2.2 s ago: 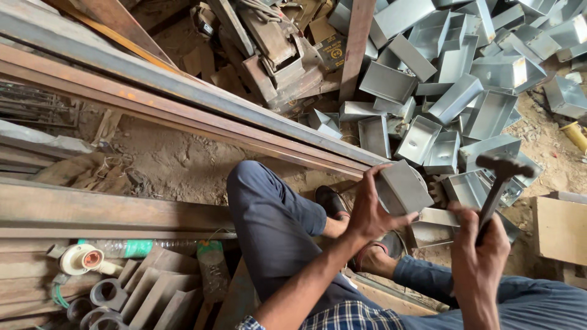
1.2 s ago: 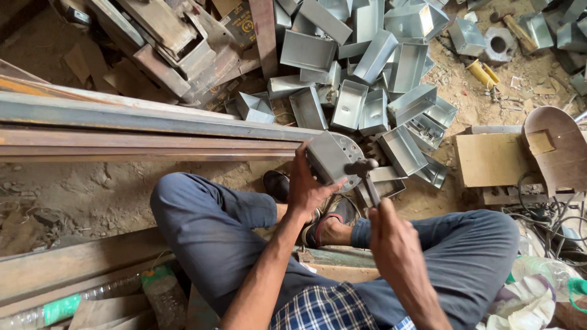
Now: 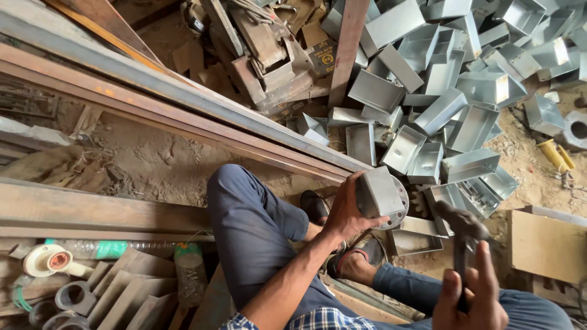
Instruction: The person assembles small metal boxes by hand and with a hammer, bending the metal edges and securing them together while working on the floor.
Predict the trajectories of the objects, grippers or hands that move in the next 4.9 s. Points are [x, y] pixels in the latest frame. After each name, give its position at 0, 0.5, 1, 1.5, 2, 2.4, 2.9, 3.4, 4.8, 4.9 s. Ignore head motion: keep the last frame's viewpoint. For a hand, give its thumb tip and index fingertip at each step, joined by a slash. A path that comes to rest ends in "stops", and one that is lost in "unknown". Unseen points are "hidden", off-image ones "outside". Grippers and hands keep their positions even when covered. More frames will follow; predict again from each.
small galvanized metal box: [379, 192] [374, 190] [389, 204] [386, 207] [385, 200] [382, 197] [383, 199] [360, 208] [351, 209] [352, 208]
ball-peen hammer: [461, 237] [435, 236] [450, 240] [449, 232] [434, 183] [501, 177] [443, 180] [417, 226] [423, 175] [416, 175]
left hand: [387, 221]/[363, 171] [383, 220]/[360, 171] [385, 226]/[378, 182] [385, 234]/[376, 180] [387, 233]/[370, 177] [387, 229]/[370, 175] [388, 226]/[372, 172] [366, 200]/[353, 180] [362, 196]/[355, 187] [362, 196]/[354, 188]
right hand: [456, 272]/[479, 252] [430, 278]/[451, 251] [439, 280]/[463, 253] [444, 270]/[464, 242] [451, 225]/[465, 195] [485, 223]/[507, 189] [432, 218]/[441, 184] [415, 256]/[436, 228] [418, 194]/[414, 188] [410, 191]/[407, 187]

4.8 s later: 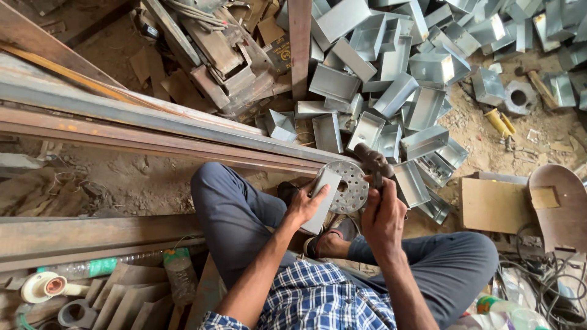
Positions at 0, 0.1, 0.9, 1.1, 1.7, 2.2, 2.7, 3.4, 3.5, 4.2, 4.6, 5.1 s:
small galvanized metal box: [320, 199] [322, 198] [321, 199] [321, 196] [323, 197] [334, 189] [344, 179] [350, 162] stops
ball-peen hammer: [375, 167] [370, 167] [363, 157] [349, 166] [356, 176] [389, 193] [410, 178] [389, 188] [388, 186] [391, 194] [400, 186] [384, 170]
left hand: [329, 186]/[323, 178] [328, 187]/[323, 179] [328, 186]/[324, 185] [328, 185]/[324, 180] [327, 184]/[323, 179] [343, 200]/[316, 165] [347, 198]/[331, 155] [357, 181]/[331, 144] [358, 178]/[328, 143] [357, 183]/[329, 146] stops
right hand: [372, 185]/[369, 179] [365, 182]/[363, 179] [361, 181]/[366, 187] [351, 185]/[356, 187] [359, 196]/[363, 199] [389, 211]/[391, 217] [402, 197]/[404, 201] [388, 207]/[385, 216] [388, 206]/[385, 215] [385, 210]/[388, 196] [393, 206]/[390, 209] [384, 194]/[379, 202]

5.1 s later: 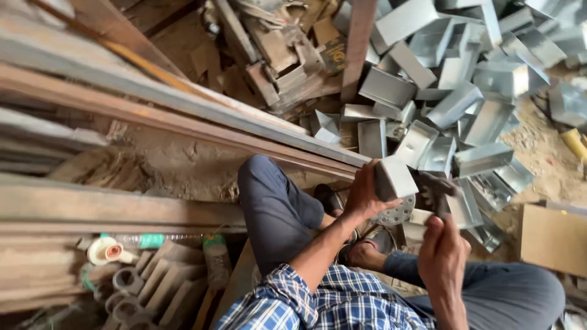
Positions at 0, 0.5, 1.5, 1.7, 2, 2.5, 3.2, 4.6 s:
small galvanized metal box: [393, 180] [395, 177] [389, 179] [389, 176] [376, 195] [365, 206] stops
ball-peen hammer: [438, 194] [474, 184] [418, 161] [452, 164] [453, 188] [393, 190] [414, 176] [385, 173]
left hand: [400, 202]/[378, 161] [401, 204]/[380, 158] [394, 203]/[372, 160] [395, 205]/[373, 159] [384, 210]/[360, 171] [367, 199]/[360, 190] [365, 199]/[356, 187] [367, 195]/[360, 183]
right hand: [436, 220]/[429, 228] [463, 208]/[454, 222] [425, 190]/[431, 157] [446, 196]/[458, 165] [449, 217]/[462, 185] [399, 217]/[400, 190] [416, 209]/[419, 181] [393, 198]/[394, 170]

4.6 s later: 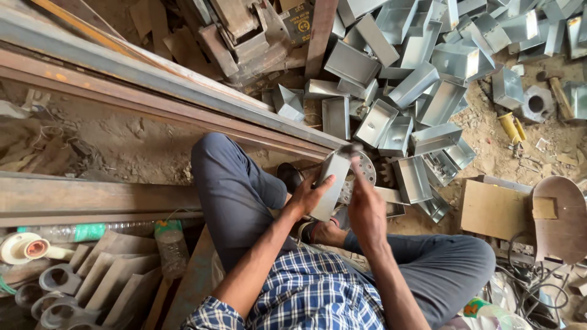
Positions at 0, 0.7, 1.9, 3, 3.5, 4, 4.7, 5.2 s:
small galvanized metal box: [328, 185] [329, 187] [332, 186] [333, 195] [336, 196] [336, 194] [330, 192] [329, 192]
ball-peen hammer: [351, 156] [360, 140] [410, 206] [345, 166] [345, 167] [346, 166] [368, 153] [361, 152]
left hand: [332, 176]/[325, 164] [332, 179]/[327, 168] [338, 215]/[314, 163] [334, 186]/[332, 188] [341, 190]/[338, 186] [341, 189]/[335, 184] [335, 187]/[334, 185] [334, 186]/[333, 184]
right hand: [357, 181]/[360, 153] [362, 180]/[362, 148] [404, 230]/[418, 206] [353, 198]/[350, 167] [351, 201]/[351, 168] [350, 200]/[350, 167] [369, 188]/[373, 159] [367, 186]/[368, 156]

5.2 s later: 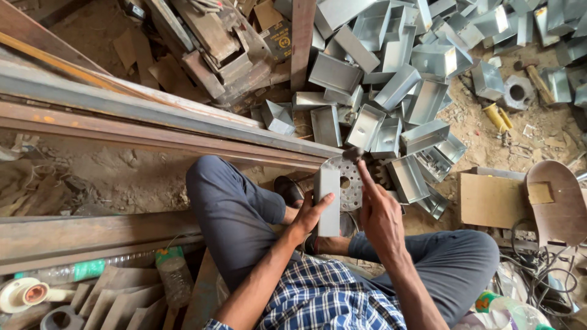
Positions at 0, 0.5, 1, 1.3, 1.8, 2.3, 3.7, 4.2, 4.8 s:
small galvanized metal box: [328, 201] [326, 199] [330, 200] [329, 200] [329, 201] [329, 202] [335, 200] [351, 176] [349, 175]
ball-peen hammer: [355, 159] [339, 161] [338, 164] [359, 152] [363, 141] [356, 143] [377, 179] [394, 187] [398, 166]
left hand: [332, 194]/[331, 192] [332, 194]/[333, 189] [331, 194]/[329, 189] [332, 195]/[335, 194] [332, 195]/[335, 194] [334, 194]/[333, 186] [342, 208]/[334, 190] [347, 202]/[333, 156] [349, 197]/[335, 151]
right hand: [365, 192]/[363, 162] [354, 192]/[349, 163] [353, 192]/[347, 164] [366, 186]/[366, 159] [368, 181]/[369, 152] [369, 184]/[361, 153] [375, 202]/[390, 175] [394, 209]/[402, 185] [397, 196]/[411, 172]

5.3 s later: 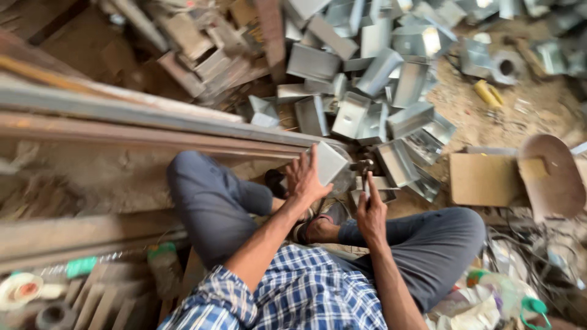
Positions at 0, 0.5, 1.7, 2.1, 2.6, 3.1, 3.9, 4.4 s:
small galvanized metal box: [328, 164] [308, 184] [309, 198] [314, 192] [306, 194] stops
ball-peen hammer: [363, 172] [343, 180] [347, 179] [348, 181] [348, 158] [320, 150] [320, 165] [320, 166]
left hand: [332, 188]/[312, 144] [313, 186]/[305, 155] [311, 190]/[307, 183] [313, 183]/[306, 176] [308, 182]/[310, 176] [306, 180]/[309, 174] [318, 189]/[312, 168] [318, 189]/[315, 170]
right hand: [364, 193]/[371, 170] [346, 197]/[350, 176] [348, 200]/[352, 186] [349, 201]/[356, 180] [351, 190]/[352, 165] [329, 187]/[325, 159] [329, 192]/[326, 167] [328, 192]/[326, 168]

